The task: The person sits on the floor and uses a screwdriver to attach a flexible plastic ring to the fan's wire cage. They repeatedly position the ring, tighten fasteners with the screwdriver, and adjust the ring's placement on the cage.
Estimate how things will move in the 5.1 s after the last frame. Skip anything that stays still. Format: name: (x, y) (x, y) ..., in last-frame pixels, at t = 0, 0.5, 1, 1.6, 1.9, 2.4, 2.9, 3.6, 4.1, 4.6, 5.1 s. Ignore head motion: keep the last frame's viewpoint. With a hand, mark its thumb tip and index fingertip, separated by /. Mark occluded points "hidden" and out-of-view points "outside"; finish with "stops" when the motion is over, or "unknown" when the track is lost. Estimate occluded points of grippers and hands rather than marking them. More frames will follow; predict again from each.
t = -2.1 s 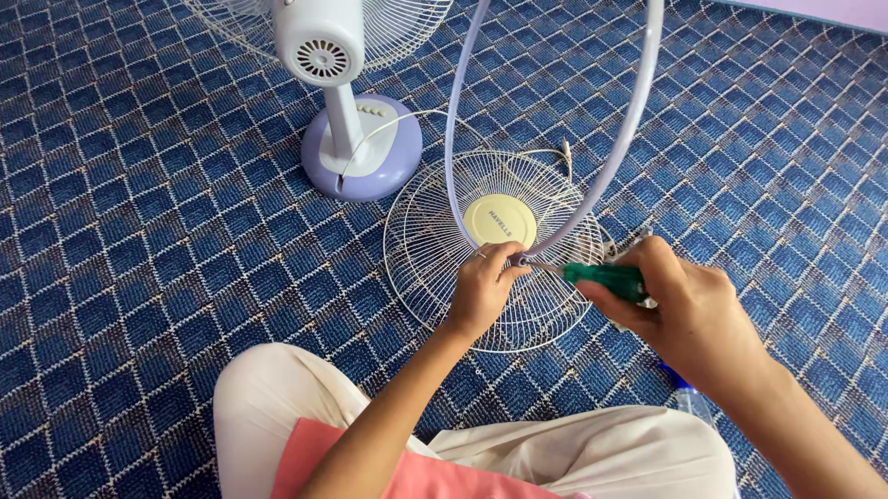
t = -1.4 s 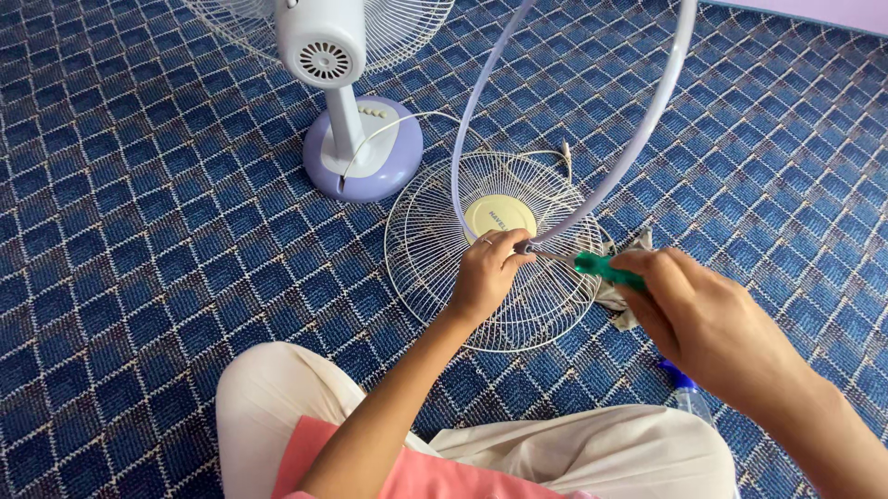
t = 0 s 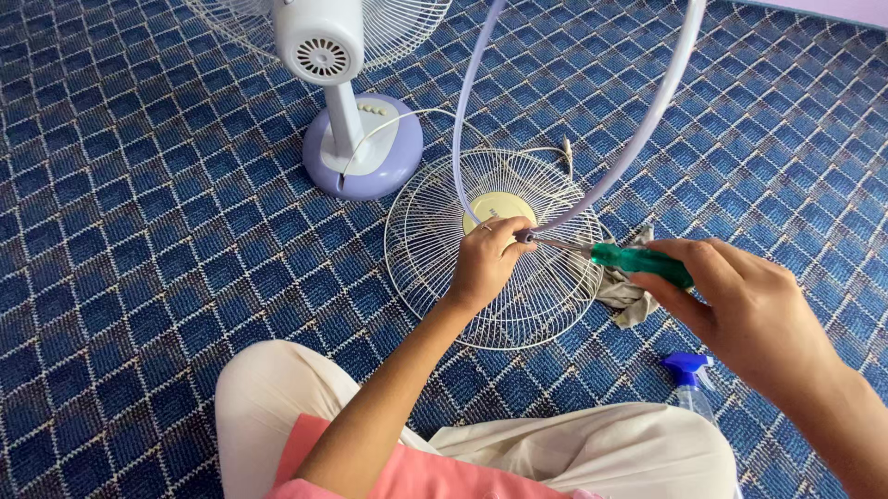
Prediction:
green-handled screwdriver: (613, 256) (609, 264) (603, 267) (639, 247) (635, 250) (625, 267) (626, 264) (617, 267) (624, 262) (622, 271) (614, 267)
flexible lavender plastic ring: (659, 108) (657, 105) (665, 107) (697, 111) (679, 104) (711, 105) (681, 106) (722, 109) (690, 105) (678, 107) (630, 108)
right hand: (638, 288)/(659, 254) (642, 282)/(651, 246) (625, 306)/(643, 273) (684, 233)/(694, 205) (669, 279)/(658, 241) (648, 280)/(689, 284) (663, 304)/(652, 277) (637, 282)/(655, 288) (654, 287)/(643, 268) (627, 305)/(652, 283) (644, 260)/(646, 256)

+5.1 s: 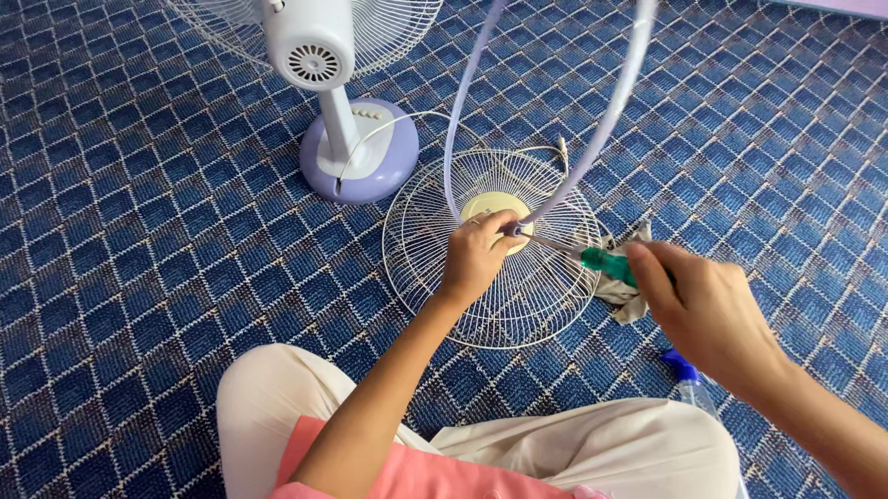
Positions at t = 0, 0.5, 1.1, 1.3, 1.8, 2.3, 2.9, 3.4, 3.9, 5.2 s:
green-handled screwdriver: (597, 259) (601, 249) (599, 255) (630, 242) (759, 306) (745, 353) (743, 348) (736, 383) stops
flexible lavender plastic ring: (617, 103) (645, 105) (638, 105) (613, 98) (667, 110) (607, 228) (615, 242) (612, 242) stops
left hand: (524, 237)/(518, 221) (527, 239)/(521, 223) (521, 230)/(519, 212) (521, 223)/(519, 203) (501, 236)/(504, 230) (486, 316)/(485, 316) (485, 351)/(483, 327) (487, 356)/(482, 338) (490, 360)/(480, 344) (492, 358)/(496, 351)
right hand: (632, 253)/(636, 249) (632, 288)/(621, 252) (642, 257)/(640, 282) (685, 232)/(655, 236) (766, 300)/(783, 319) (743, 365)/(755, 370) (723, 364)/(730, 373) (548, 324)/(545, 341) (548, 330)/(543, 343) (573, 318)/(574, 324)

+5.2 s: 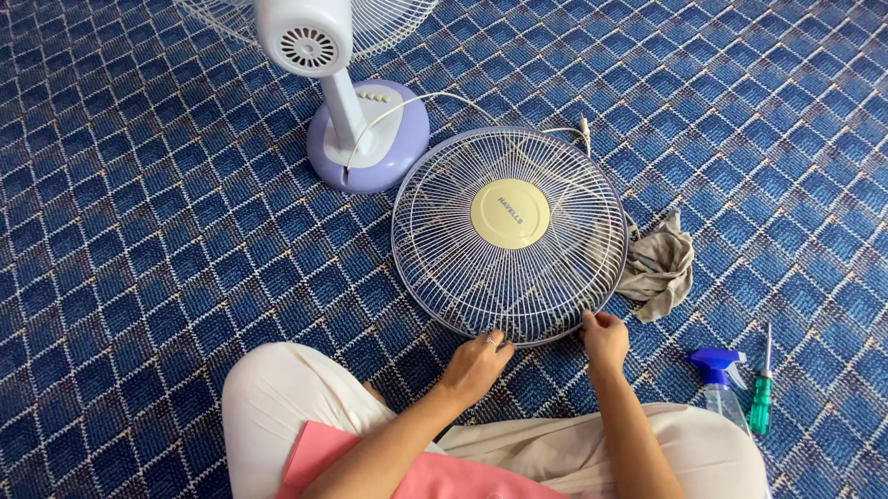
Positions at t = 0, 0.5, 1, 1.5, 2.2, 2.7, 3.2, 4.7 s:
flexible lavender plastic ring: (627, 236) (629, 231) (630, 232) (631, 231) (626, 232) (630, 232) (636, 232) (698, 206)
round wire fan cage with cream hub: (511, 215) (511, 209) (509, 210) (509, 210) (507, 208) (511, 209) (516, 209) (557, 202)
left hand: (500, 353)/(505, 346) (509, 348)/(513, 341) (507, 352)/(509, 342) (507, 352)/(507, 341) (404, 280)/(392, 283) (395, 262)/(395, 281) (391, 258)/(410, 268) (407, 243)/(425, 257)
right hand: (587, 310)/(588, 316) (601, 301)/(595, 307) (602, 302)/(591, 304) (602, 306)/(591, 307) (599, 302)/(592, 304) (601, 304)/(593, 302) (624, 305)/(600, 302) (674, 312)/(647, 296)

